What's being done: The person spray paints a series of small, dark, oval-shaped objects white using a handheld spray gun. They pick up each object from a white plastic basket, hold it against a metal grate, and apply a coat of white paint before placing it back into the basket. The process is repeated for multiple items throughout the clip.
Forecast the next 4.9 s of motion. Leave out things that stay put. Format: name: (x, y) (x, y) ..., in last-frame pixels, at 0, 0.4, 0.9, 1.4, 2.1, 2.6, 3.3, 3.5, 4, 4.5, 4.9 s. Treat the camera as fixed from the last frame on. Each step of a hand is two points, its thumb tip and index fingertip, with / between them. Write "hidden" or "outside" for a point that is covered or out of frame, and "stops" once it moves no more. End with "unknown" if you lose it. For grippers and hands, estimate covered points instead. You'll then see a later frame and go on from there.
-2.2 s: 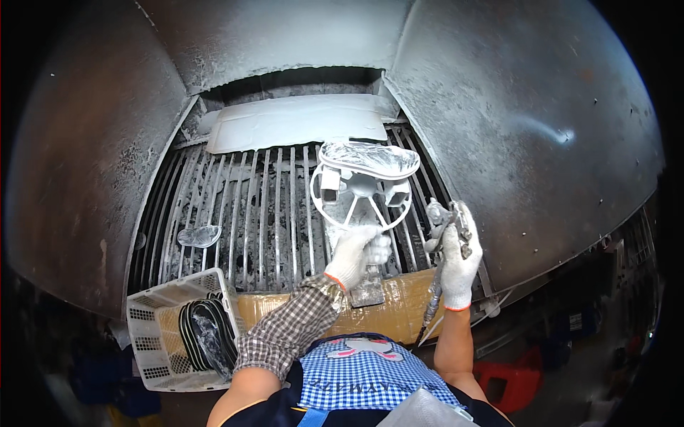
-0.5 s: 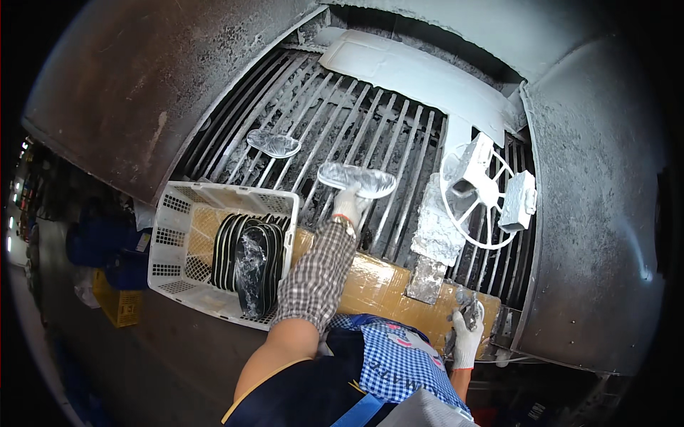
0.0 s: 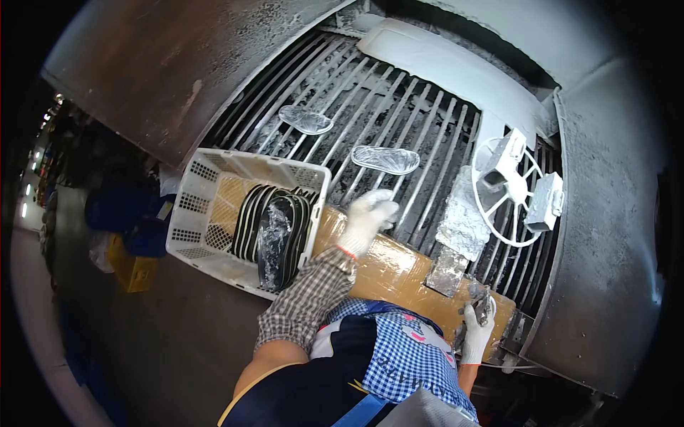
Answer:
metal spray gun: (480, 302) (474, 299) (471, 306) (471, 309) (468, 310) (470, 315) (476, 319) stops
film-wrapped oval shoe sole: (276, 242) (268, 237) (283, 243) (357, 271) (344, 262) (377, 267) (570, 171) (560, 173) (547, 166) (536, 162) (541, 166)
left hand: (396, 206)/(392, 196) (293, 215)/(262, 185) (269, 204)/(257, 203) (352, 232)/(346, 192) (360, 258)/(355, 220) (388, 257)/(388, 238) (536, 121)/(528, 92) (531, 127)/(527, 102) (519, 126)/(510, 94) (505, 126)/(495, 99) (498, 113)/(476, 84)
right hand: (469, 305)/(479, 294) (464, 302)/(469, 291) (461, 306)/(466, 296) (462, 313)/(467, 300) (459, 313)/(466, 300) (462, 317)/(469, 303) (467, 320)/(475, 308) (468, 321)/(475, 310) (469, 321)/(478, 309) stops

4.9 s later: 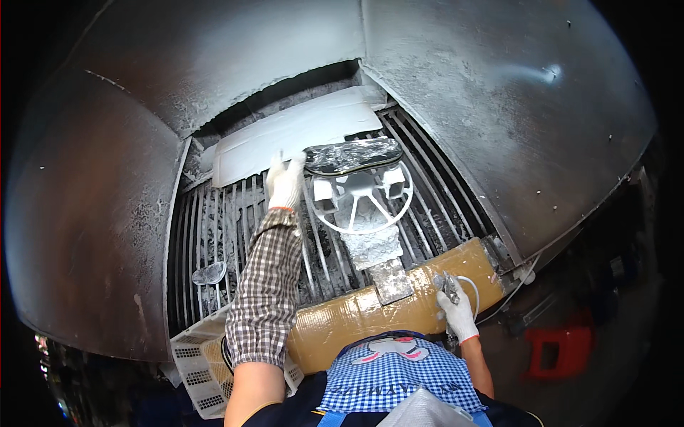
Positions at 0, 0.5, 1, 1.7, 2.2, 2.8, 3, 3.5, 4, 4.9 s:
metal spray gun: (447, 287) (438, 254) (374, 216) (404, 198) (421, 191) (427, 196) (434, 190) (454, 184) (459, 196) (445, 210)
left hand: (301, 157)/(277, 152) (343, 235)/(348, 231) (368, 230)/(375, 223) (370, 228)/(377, 223) (366, 229)/(376, 225) (361, 230)/(370, 226) (358, 231)/(366, 225) (343, 232)/(353, 228) (312, 229)/(321, 224) (325, 235)/(338, 230)
right hand: (440, 295)/(445, 277) (432, 265)/(436, 237) (374, 232)/(371, 191) (400, 208)/(401, 182) (419, 196)/(422, 172) (427, 203)/(430, 177) (432, 196)/(433, 172) (453, 187)/(455, 167) (461, 202)/(461, 181) (442, 218)/(438, 194)

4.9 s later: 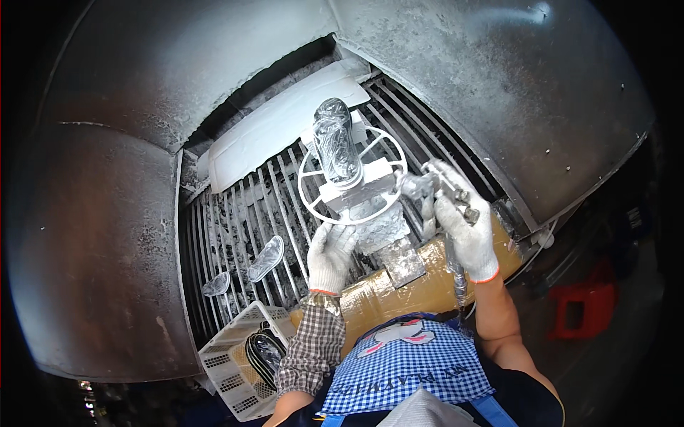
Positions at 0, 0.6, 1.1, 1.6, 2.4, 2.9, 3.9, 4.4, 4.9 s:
metal spray gun: (438, 190) (419, 173) (415, 168) (410, 173) (401, 192) (438, 174) (457, 181) (460, 185) (453, 194)
left hand: (319, 229)/(334, 220) (298, 226)/(310, 217) (290, 223)/(300, 216) (280, 220)/(293, 215) (334, 231)/(344, 216) (323, 229)/(333, 217) (298, 226)/(306, 216) (329, 227)/(341, 222) (301, 229)/(314, 223)
right hand: (435, 202)/(428, 172) (414, 181)/(412, 152) (407, 177)/(409, 148) (404, 183)/(402, 154) (391, 205)/(391, 169) (429, 185)/(433, 153) (456, 190)/(458, 158) (461, 197)/(462, 166) (452, 208)/(450, 174)

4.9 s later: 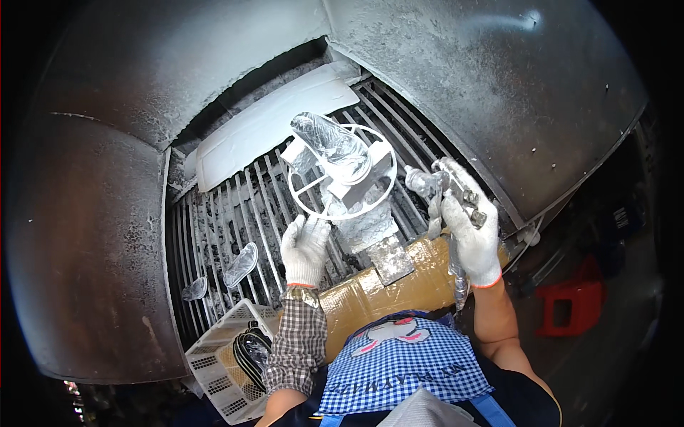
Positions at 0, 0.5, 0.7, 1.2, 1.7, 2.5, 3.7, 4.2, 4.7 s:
metal spray gun: (445, 187) (418, 202) (412, 193) (405, 179) (417, 166) (436, 207) (443, 255) (427, 260) (426, 262)
film-wrapped oval shoe sole: (331, 145) (331, 145) (331, 145) (331, 145) (331, 145) (331, 145) (318, 141) (269, 244) (289, 247)
left hand: (291, 225)/(304, 220) (275, 216)/(286, 210) (272, 211)/(281, 204) (266, 193)/(272, 186) (304, 221)/(310, 223) (305, 221)/(317, 209) (355, 143)/(349, 137) (277, 247)/(277, 239) (295, 249)/(300, 243)
right hand: (444, 199)/(441, 168) (417, 216)/(411, 183) (411, 206)/(405, 176) (403, 188)/(401, 160) (414, 174)/(418, 146) (434, 219)/(434, 187) (435, 269)/(434, 250) (422, 274)/(420, 262) (421, 276)/(418, 262)

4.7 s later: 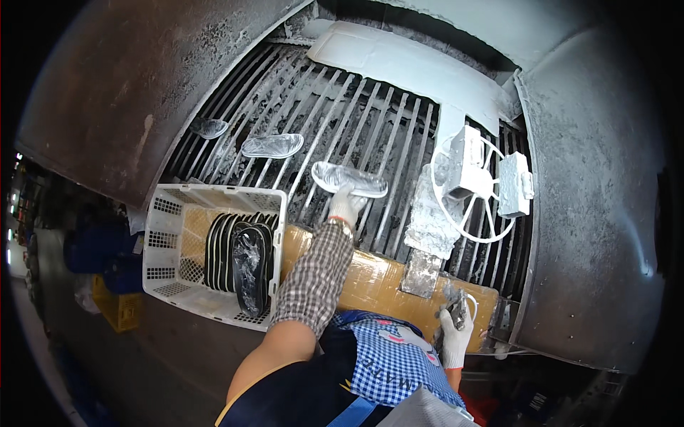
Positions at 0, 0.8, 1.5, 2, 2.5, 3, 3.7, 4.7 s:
metal spray gun: (456, 305) (449, 301) (473, 319) (479, 327) (483, 342) (474, 397) (468, 397) (469, 314)
film-wrapped oval shoe sole: (250, 269) (242, 265) (253, 274) (258, 258) (429, 262) (433, 274) (425, 269) (469, 281)
left hand: (348, 184)/(354, 182) (270, 233)/(237, 206) (264, 244)/(245, 219) (223, 221)/(222, 215) (380, 237)/(377, 225) (398, 249)/(403, 219) (409, 249)/(416, 226) (422, 267)/(441, 256)
right hand: (445, 312)/(449, 299) (438, 305)/(442, 294) (465, 329)/(471, 310) (472, 332)/(479, 318) (477, 344)/(486, 331) (468, 396)/(480, 391) (459, 398)/(475, 390) (460, 324)/(487, 294)

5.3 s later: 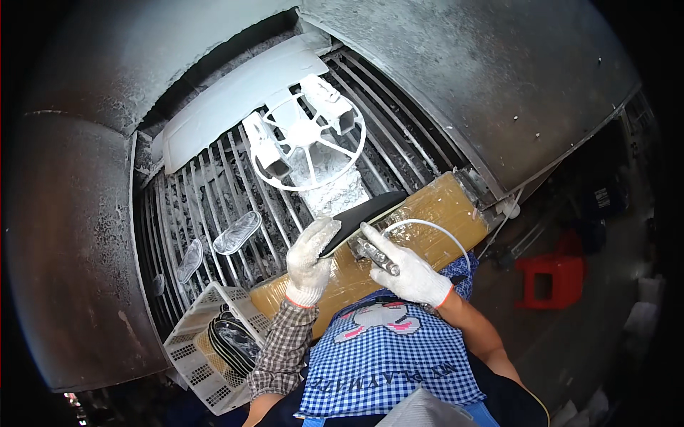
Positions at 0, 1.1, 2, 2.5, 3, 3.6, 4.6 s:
metal spray gun: (373, 254) (437, 230) (432, 228) (429, 221) (337, 174) (332, 149) (357, 137)
film-wrapped oval shoe sole: (361, 220) (275, 103) (281, 105) stops
left hand: (331, 244)/(336, 225) (236, 117)/(221, 100) (244, 120)/(219, 112) (222, 142)/(214, 141) (313, 193)/(314, 176) stops
right hand: (376, 270)/(368, 220) (428, 241)/(434, 212) (425, 241)/(430, 210) (423, 228)/(427, 202) (333, 191)/(327, 144) (329, 163)/(327, 129) (359, 149)/(359, 118)

